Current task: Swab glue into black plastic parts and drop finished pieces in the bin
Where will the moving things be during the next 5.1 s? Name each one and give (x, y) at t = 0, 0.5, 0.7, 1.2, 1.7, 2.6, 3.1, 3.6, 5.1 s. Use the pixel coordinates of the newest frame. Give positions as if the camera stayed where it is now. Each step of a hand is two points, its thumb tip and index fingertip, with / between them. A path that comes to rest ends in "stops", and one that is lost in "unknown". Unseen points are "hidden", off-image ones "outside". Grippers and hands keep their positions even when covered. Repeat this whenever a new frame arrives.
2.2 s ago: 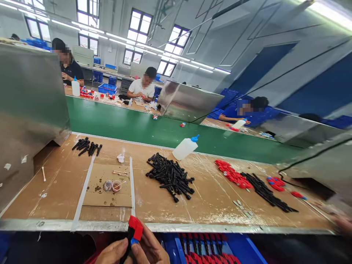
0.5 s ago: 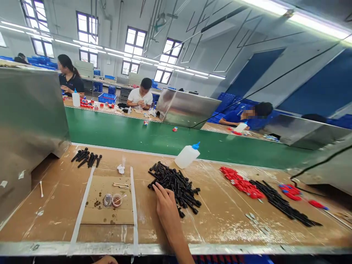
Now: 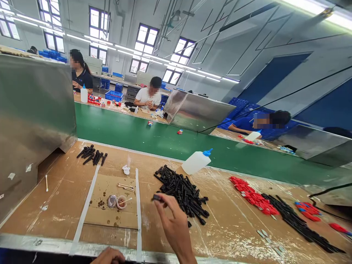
black plastic stem part: (158, 198) (140, 211) (132, 217) (108, 234) stops
wooden glue swab: (127, 200) (127, 200) (127, 200) (127, 200) (122, 201) (122, 213) (116, 218) stops
right hand: (156, 203)/(154, 196) (175, 192)/(180, 183) (169, 195)/(170, 188) (142, 202)/(141, 196) (124, 202)/(122, 199) (126, 215)/(125, 213) (118, 221)/(117, 218) (118, 223)/(112, 220) (121, 218)/(120, 216)

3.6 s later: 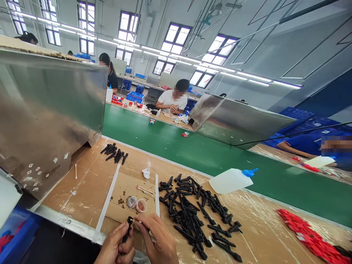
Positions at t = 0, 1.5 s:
right hand: (141, 225)/(136, 221) (144, 220)/(142, 218)

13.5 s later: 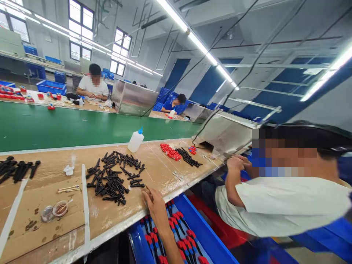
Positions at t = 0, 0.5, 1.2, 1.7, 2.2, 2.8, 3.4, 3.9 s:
black plastic stem part: hidden (114, 234) (37, 254) (35, 256) (34, 256) (32, 257) stops
wooden glue swab: (149, 190) (120, 196) (60, 210) (64, 206) (69, 208) (53, 228) (48, 233) (44, 234)
right hand: (147, 193)/(146, 186) (121, 227)/(118, 221) (61, 210)/(61, 209) (67, 206)/(70, 202) (72, 207)/(79, 202) (54, 230)/(61, 224) (51, 233)/(56, 230) (49, 231)/(51, 232)

